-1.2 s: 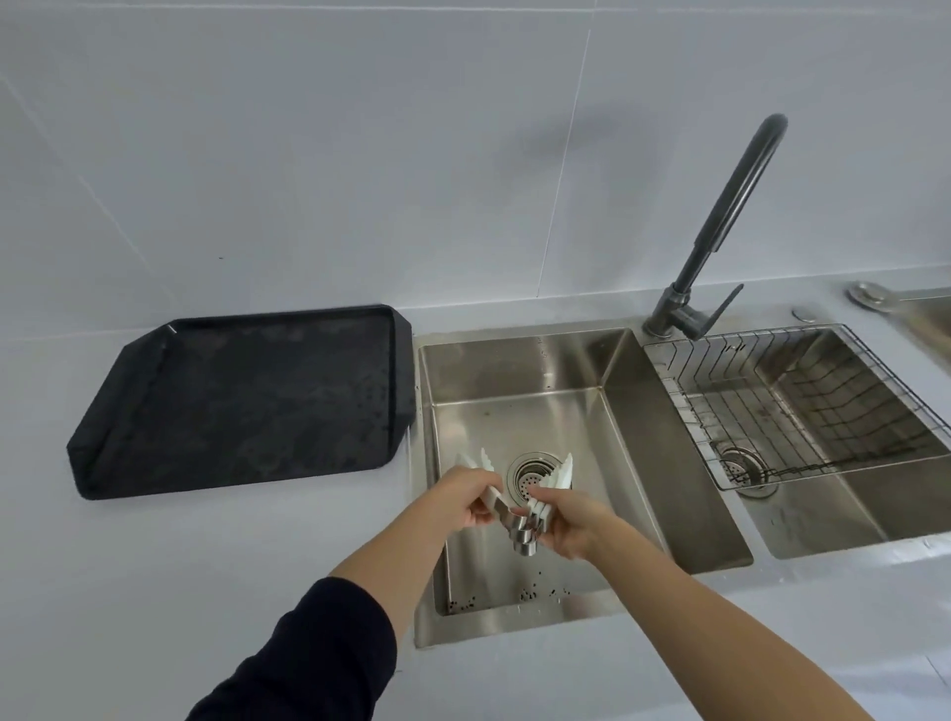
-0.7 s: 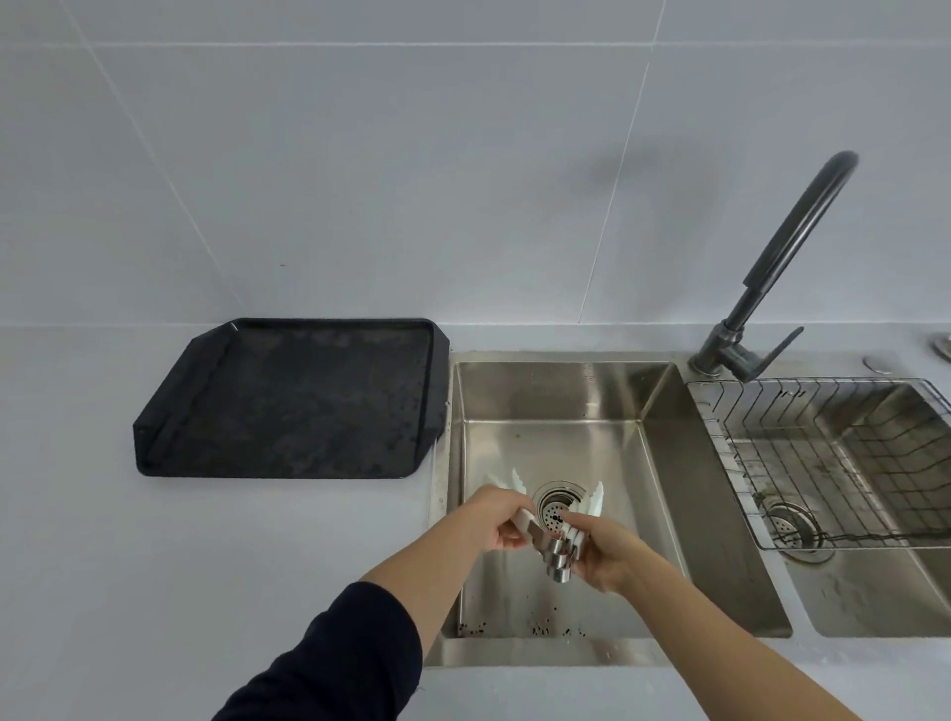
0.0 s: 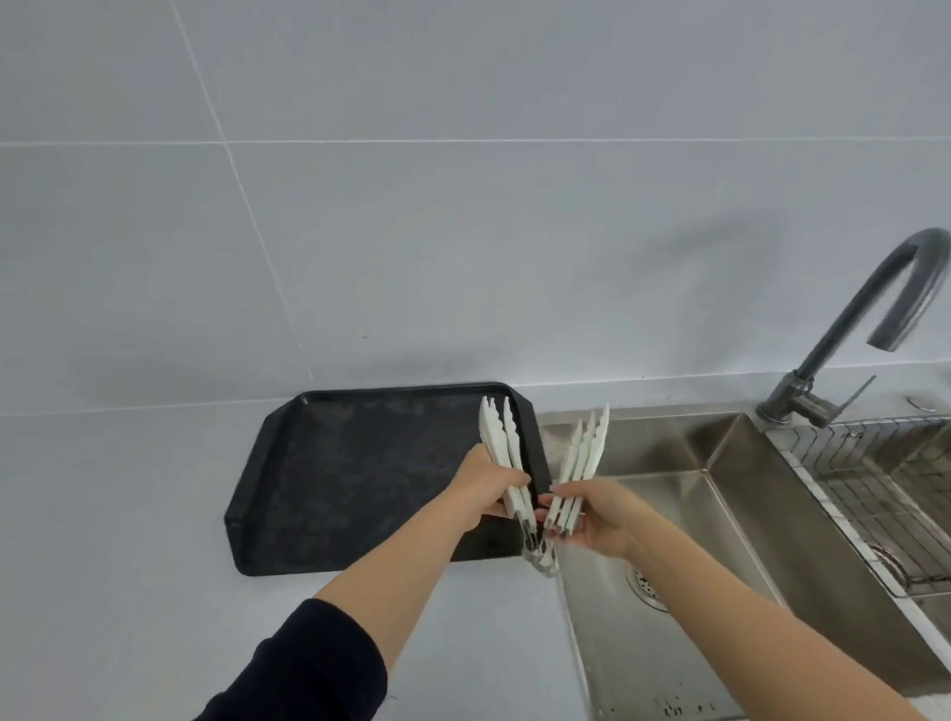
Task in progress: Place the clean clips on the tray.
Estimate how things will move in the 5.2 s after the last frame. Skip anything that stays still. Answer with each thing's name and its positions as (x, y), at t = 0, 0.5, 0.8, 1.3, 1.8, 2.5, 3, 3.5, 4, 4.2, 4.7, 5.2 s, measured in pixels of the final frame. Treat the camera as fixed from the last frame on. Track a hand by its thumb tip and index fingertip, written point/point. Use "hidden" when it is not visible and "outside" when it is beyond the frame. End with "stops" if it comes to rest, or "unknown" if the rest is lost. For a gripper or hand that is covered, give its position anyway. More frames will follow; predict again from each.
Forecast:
white tongs with metal loop: (544, 483) (368, 462) (335, 475) (330, 470) (332, 452) (327, 449) stops
white tongs with metal loop: (544, 483) (355, 456) (326, 467) (322, 459) (321, 440) (311, 438) (366, 417) (462, 438) (471, 438) stops
white tongs with metal loop: (544, 483) (368, 461) (335, 475) (328, 468) (328, 448) (318, 444) (375, 422) (466, 447) (471, 450) (466, 447) stops
left hand: (524, 477)/(510, 455) (349, 460)/(339, 437) (319, 477)/(309, 453) (312, 466)/(297, 442) (307, 447)/(296, 433) (294, 443)/(286, 432) (358, 417)/(348, 402) (452, 451)/(439, 432) (454, 452)/(443, 435) (450, 450)/(440, 435) (448, 443)/(439, 435) (444, 439)/(436, 431)
right hand: (543, 499)/(540, 497) (367, 470)/(386, 456) (338, 478)/(370, 455) (333, 468)/(362, 457) (333, 448)/(378, 419) (316, 443)/(356, 425) (382, 436)/(402, 414) (473, 459)/(486, 443) (480, 453)/(492, 443) (479, 440)/(493, 436) (490, 439)/(486, 448) (492, 446)/(490, 420)

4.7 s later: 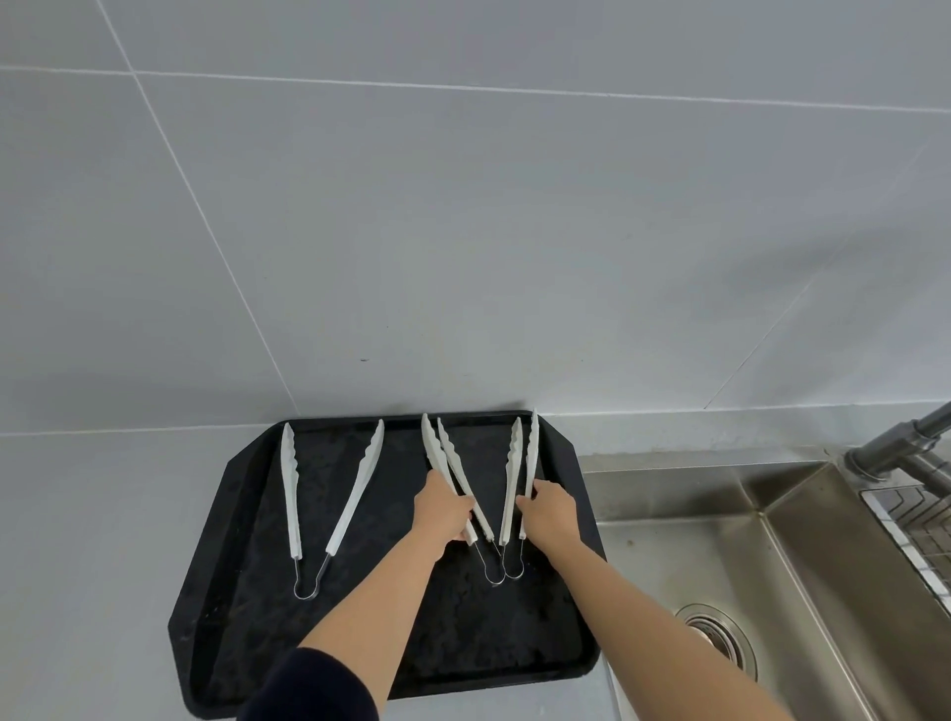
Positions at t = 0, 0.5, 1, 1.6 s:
white tongs with metal loop: (502, 497) (502, 498) (515, 523) (515, 523)
white tongs with metal loop: (483, 500) (487, 499) (477, 500) (409, 516)
left hand: (469, 499)/(456, 484) (465, 498)/(453, 481) (449, 491)/(439, 448) (376, 531)/(369, 540)
right hand: (523, 496)/(516, 505) (527, 508)/(522, 468) (527, 478)/(519, 422) (476, 537)/(472, 528)

